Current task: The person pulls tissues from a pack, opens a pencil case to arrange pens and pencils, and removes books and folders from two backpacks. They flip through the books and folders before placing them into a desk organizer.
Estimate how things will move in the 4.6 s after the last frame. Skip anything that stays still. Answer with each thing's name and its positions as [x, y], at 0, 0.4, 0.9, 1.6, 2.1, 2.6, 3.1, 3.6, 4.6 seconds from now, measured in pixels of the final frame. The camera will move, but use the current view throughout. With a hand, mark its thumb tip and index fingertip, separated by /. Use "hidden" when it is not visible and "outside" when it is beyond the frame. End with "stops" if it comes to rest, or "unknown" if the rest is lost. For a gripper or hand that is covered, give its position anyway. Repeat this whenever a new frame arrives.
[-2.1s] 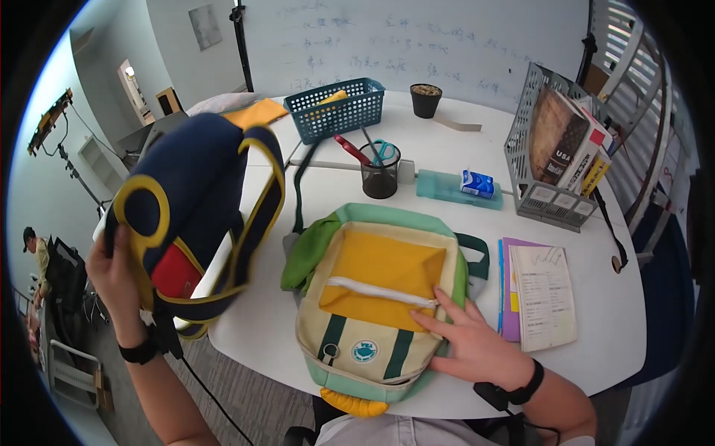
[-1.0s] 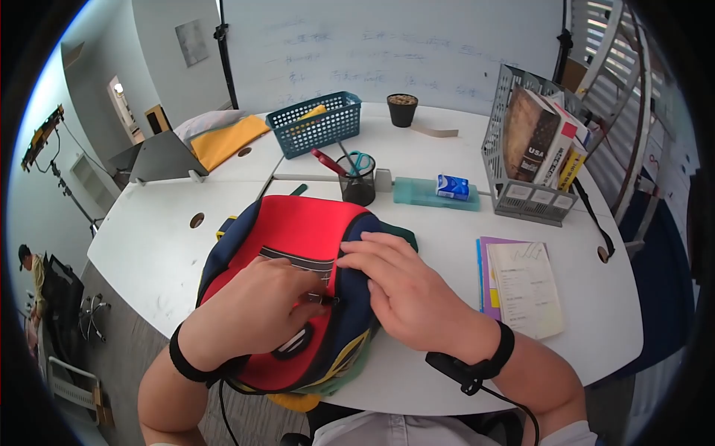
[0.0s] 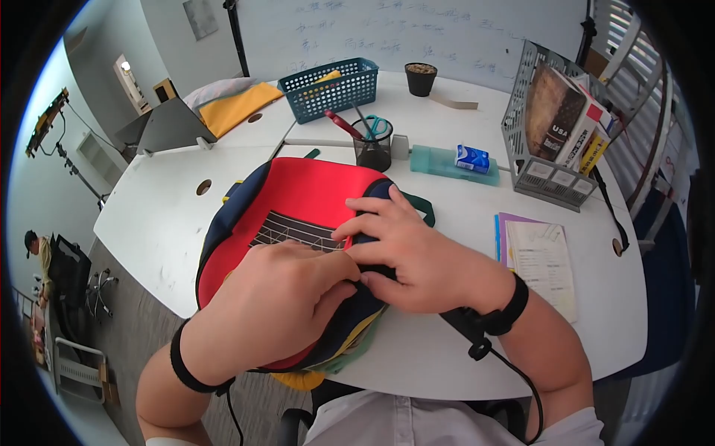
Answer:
red and navy backpack: [297, 245] [301, 260] [293, 257] [280, 241] [287, 240] [302, 236] [293, 236] [303, 262] [312, 263]
coverless book with highlighted text: hidden hidden hidden [288, 310] hidden hidden hidden [236, 250] [553, 242]
lavender spiral notebook: hidden hidden hidden hidden hidden hidden hidden [247, 291] [489, 229]
left hand: [340, 299]/[346, 289] [261, 395]/[267, 396] [190, 336]/[194, 331] [277, 295]/[289, 259] [294, 288]/[308, 260] [300, 313]/[319, 298] [298, 278]/[301, 247] [182, 301]/[153, 238] [409, 358]/[449, 295]
right hand: [372, 276]/[349, 265] [353, 263]/[354, 250] [299, 356]/[292, 333] [252, 276]/[263, 261] [260, 285]/[269, 272] [271, 272]/[279, 263] [266, 259]/[276, 253] [312, 212]/[297, 194] [598, 238]/[564, 217]

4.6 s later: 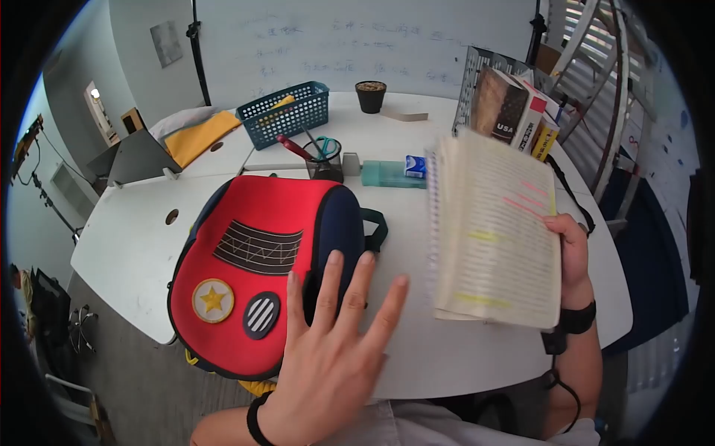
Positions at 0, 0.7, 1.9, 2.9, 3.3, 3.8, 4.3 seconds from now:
red and navy backpack: [266, 273] [201, 241] stops
green, cream and yellow backpack: [259, 387] [269, 267] stops
purple book: [461, 259] [461, 259] [448, 236] [439, 214] [441, 199] [443, 206] [465, 238]
bright blue book: [448, 256] [448, 256] [446, 225] [448, 200] [441, 185] [443, 191] [462, 215]
worn book with orange back cover: hidden hidden [457, 249] [463, 226] [441, 203] [446, 212] [349, 115]
coverless book with highlighted text: [500, 232] [504, 263] [460, 289] [468, 289] [454, 274] [457, 277] [503, 265]
lavender spiral notebook: [435, 229] [463, 256] [452, 267] [448, 247] [418, 217] [415, 226] [268, 232]
worn book with pale blue cover: hidden hidden [456, 274] [460, 257] [429, 232] [424, 240] [318, 185]
coverless yellowed book: hidden hidden [458, 281] [465, 270] [452, 252] [458, 256] [483, 247]
left hand: [368, 357]/[393, 292] [227, 321]/[226, 282] [409, 324]/[399, 208] [403, 288]/[399, 244] [395, 271]/[389, 235] [389, 273]/[390, 235] [283, 202]/[265, 178]
right hand: [547, 221]/[510, 207] [529, 251]/[521, 235] [480, 293]/[495, 196] [469, 308]/[462, 240] [463, 285]/[470, 231] [472, 286]/[472, 236] [509, 276]/[504, 229]

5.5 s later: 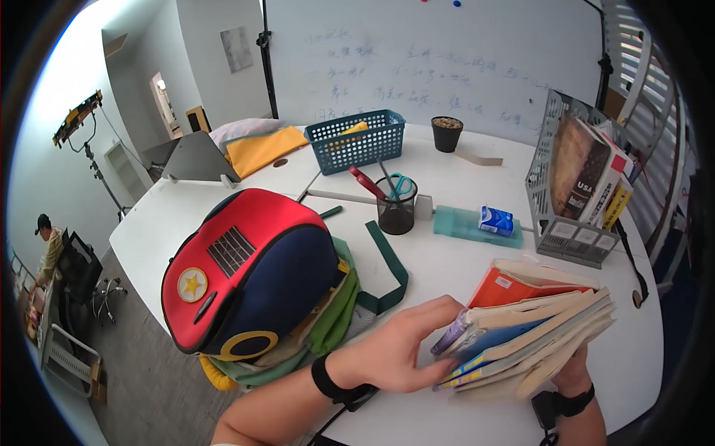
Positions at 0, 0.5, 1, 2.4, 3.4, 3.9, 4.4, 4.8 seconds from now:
purple book: [525, 348] [522, 344] [518, 348] [520, 311] [519, 334] [520, 348] [518, 365] [518, 354]
bright blue book: [508, 334] [509, 329] [505, 314] [517, 268] [520, 296] [523, 321] [513, 351] [513, 329]
worn book with orange back cover: [525, 287] [531, 279] [545, 271] [539, 284] [532, 310] [531, 335] [534, 355] [532, 338]
coverless book with highlighted text: [538, 368] [538, 355] [536, 375] [536, 353] [536, 364] [536, 373] [534, 399] [532, 377]
lavender spiral notebook: [503, 312] [510, 302] [499, 276] [524, 239] [526, 270] [525, 272] [518, 282] [516, 312]
worn book with pale blue cover: [525, 316] [529, 308] [509, 283] [521, 244] [524, 278] [530, 289] [524, 315] [373, 215]
coverless yellowed book: [532, 357] [529, 349] [525, 362] [521, 330] [525, 350] [526, 361] [527, 383] [525, 364]
left hand: [448, 358]/[468, 323] [446, 360]/[465, 318] [460, 342]/[464, 304] [469, 365]/[463, 268] [447, 326]/[447, 318] [447, 357]/[458, 340] [466, 342]/[464, 325] [342, 239]/[336, 225]
right hand: [556, 345]/[553, 309] [543, 359]/[549, 312] [509, 383]/[521, 327] [528, 368]/[543, 304] [535, 370]/[525, 329] [523, 367]/[519, 318] [524, 377]/[530, 323] [521, 384]/[535, 330]

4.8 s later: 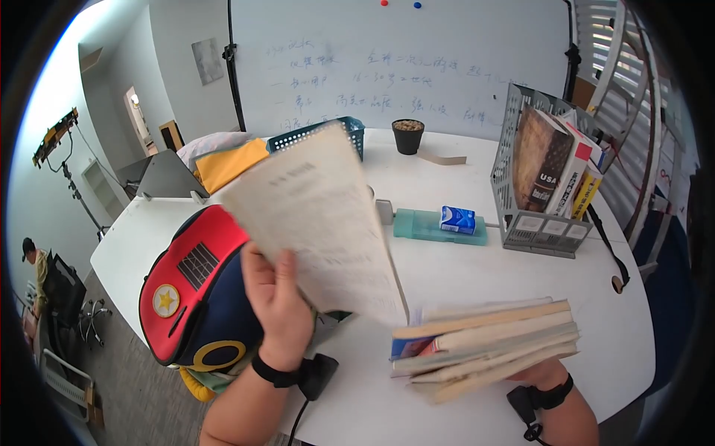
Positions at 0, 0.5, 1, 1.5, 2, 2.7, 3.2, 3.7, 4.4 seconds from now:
purple book: [486, 351] [485, 360] [476, 329] [461, 318] [465, 311] [500, 324] [468, 362] [471, 351] [443, 342]
bright blue book: [478, 327] [479, 336] [473, 298] [463, 286] [467, 283] [504, 304] [467, 337] [471, 324] hidden
worn book with orange back cover: [499, 334] [500, 344] [493, 305] [480, 291] [488, 293] [512, 314] [487, 348] [491, 335] hidden
coverless book with highlighted text: [503, 374] [503, 386] [489, 358] [479, 358] [484, 367] [477, 362] [480, 390] [483, 372] [454, 340]
lavender spiral notebook: [480, 310] [479, 324] [477, 285] [468, 269] [473, 270] [472, 301] [470, 326] [476, 312] hidden
worn book with pale blue cover: [318, 225] [476, 307] [469, 274] [465, 258] [470, 259] [491, 278] [470, 312] [479, 299] hidden
coverless yellowed book: [494, 361] [494, 373] [490, 336] [475, 325] [471, 332] [366, 297] [403, 294] [477, 288] hidden
left hand: [289, 250]/[284, 238] [410, 340]/[432, 312] [428, 402]/[430, 290] [403, 354]/[382, 283] [419, 362]/[400, 327] [339, 303]/[327, 269] [359, 313]/[366, 288] [375, 404]/[421, 291] [435, 339]/[409, 294]
right hand: [492, 381]/[501, 326] [496, 363]/[499, 298] [489, 374]/[490, 319] [484, 374]/[482, 332] [481, 382]/[477, 340] [479, 380]/[476, 347] [476, 392]/[489, 304] [482, 372]/[483, 327] [486, 332]/[487, 293]

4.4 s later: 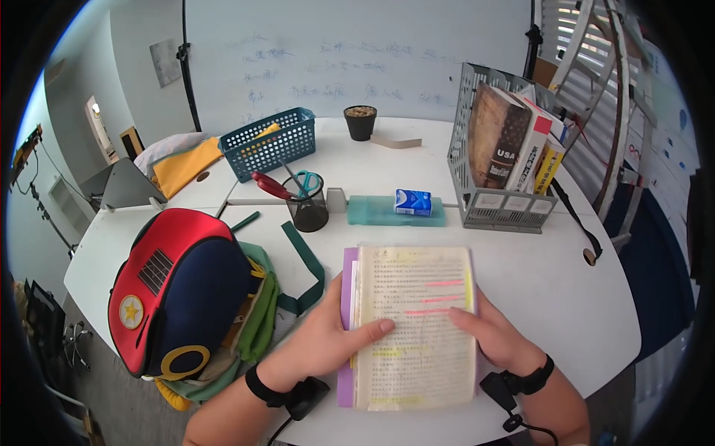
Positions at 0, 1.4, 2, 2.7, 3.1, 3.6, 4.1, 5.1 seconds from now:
purple book: [404, 329] [418, 310] [417, 301] [468, 314] [451, 385] [446, 379] [447, 334] [447, 361]
bright blue book: hidden [414, 279] [415, 272] [447, 259] [439, 353] [441, 352] [441, 308] [449, 303]
worn book with orange back cover: hidden [441, 284] [441, 279] [468, 272] [471, 357] [468, 358] [465, 311] [405, 332]
coverless book with highlighted text: [416, 327] [425, 336] [425, 335] [362, 303] [258, 216] [426, 281] [439, 237] [443, 247]
lavender spiral notebook: hidden [418, 261] [426, 256] [436, 243] [448, 335] [447, 334] [445, 289] [449, 287]
worn book with pale blue cover: hidden [418, 250] [426, 246] [435, 232] [448, 317] [447, 319] [445, 272] [451, 276]
coverless yellowed book: hidden [416, 238] [427, 233] [433, 221] [447, 303] [440, 306] [439, 259] [445, 263]
left hand: [393, 327]/[364, 282] [374, 374]/[381, 306] [362, 353]/[327, 309] [314, 303]/[303, 277] [235, 247]/[220, 231] [357, 326]/[350, 279] [353, 353]/[342, 338] [356, 353]/[353, 333]
right hand: [448, 316]/[447, 274] [449, 356]/[451, 292] [442, 359]/[446, 294] [443, 347]/[449, 294] [466, 361]/[455, 313] [452, 359]/[452, 311] [459, 349]/[461, 297] [451, 354]/[453, 302]

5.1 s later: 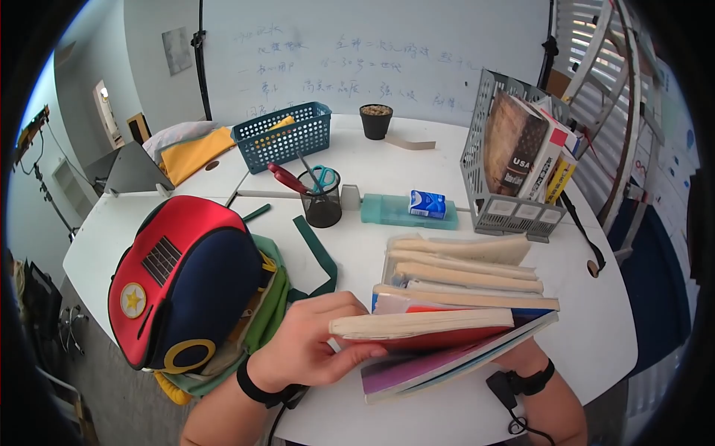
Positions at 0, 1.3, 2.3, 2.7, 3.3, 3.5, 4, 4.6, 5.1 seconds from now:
purple book: [458, 362] [462, 403] [464, 401] [465, 360] [466, 370] [466, 373] [462, 395] [456, 375] [462, 409]
bright blue book: [464, 306] [458, 381] [455, 376] [460, 347] [458, 358] [460, 361] [457, 382] [453, 363] [455, 399]
worn book with orange back cover: [425, 332] [441, 306] [457, 254] [451, 253] [460, 258] [439, 252] [436, 243] [451, 256] [450, 246]
coverless book with highlighted text: [460, 250] [453, 326] [459, 280] [457, 278] [454, 294] [476, 304] [450, 317] [451, 299] [447, 290]
lavender spiral notebook: [464, 290] [466, 367] [419, 320] [277, 224] [336, 256] [374, 319] [420, 278] [439, 277] [442, 263]
worn book with pale blue cover: [467, 279] [461, 353] [466, 309] [460, 318] [463, 331] [465, 341] [458, 358] [455, 343] [455, 373]
coverless yellowed book: [461, 265] [456, 341] [464, 299] [460, 304] [458, 319] [465, 327] [453, 342] [452, 327] [448, 341]
left hand: [374, 352]/[372, 332] [368, 325]/[395, 289] [369, 336]/[370, 313] [271, 256]/[250, 225] [314, 277]/[310, 248] [341, 337]/[331, 319] [378, 279]/[364, 228] [350, 343]/[342, 325] [374, 352]/[372, 334]
right hand: [462, 356]/[467, 304] [501, 324]/[472, 306] [471, 343]/[464, 310] [466, 352]/[464, 315] [467, 345]/[464, 315] [469, 344]/[465, 312] [470, 339]/[460, 306] [470, 338]/[454, 302] [469, 337]/[447, 299]

